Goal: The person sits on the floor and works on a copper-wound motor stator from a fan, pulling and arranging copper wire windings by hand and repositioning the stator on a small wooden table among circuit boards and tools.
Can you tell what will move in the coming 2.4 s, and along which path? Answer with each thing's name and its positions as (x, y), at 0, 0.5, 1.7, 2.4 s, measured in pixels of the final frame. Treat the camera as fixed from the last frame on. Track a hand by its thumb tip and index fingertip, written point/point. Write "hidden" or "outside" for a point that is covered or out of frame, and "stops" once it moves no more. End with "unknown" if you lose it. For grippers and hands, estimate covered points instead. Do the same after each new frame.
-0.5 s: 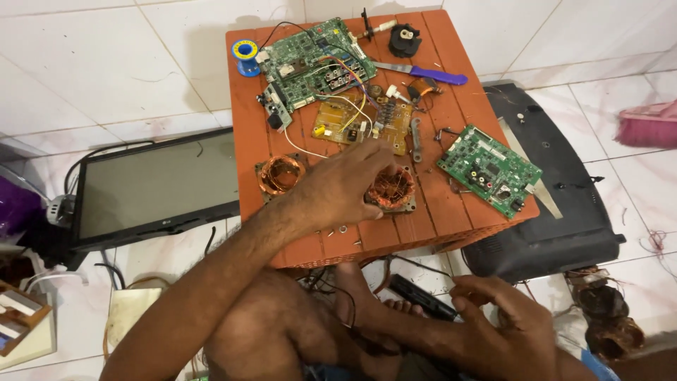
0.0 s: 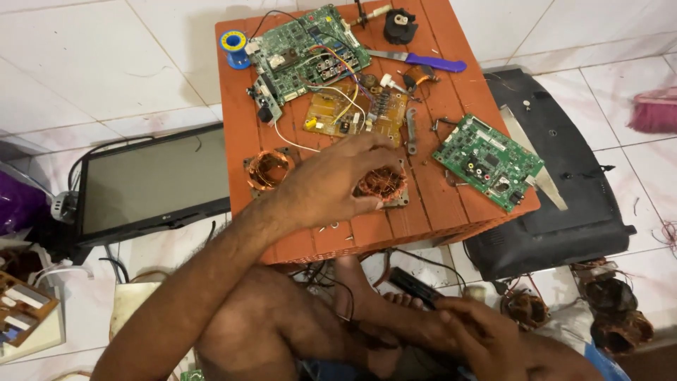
left hand: (370, 203)/(394, 166) (376, 191)/(391, 183) (382, 179)/(377, 174) (382, 174)/(380, 172)
right hand: (448, 323)/(442, 310) (505, 341)/(505, 326) (437, 203)/(444, 196) (437, 198)/(443, 195)

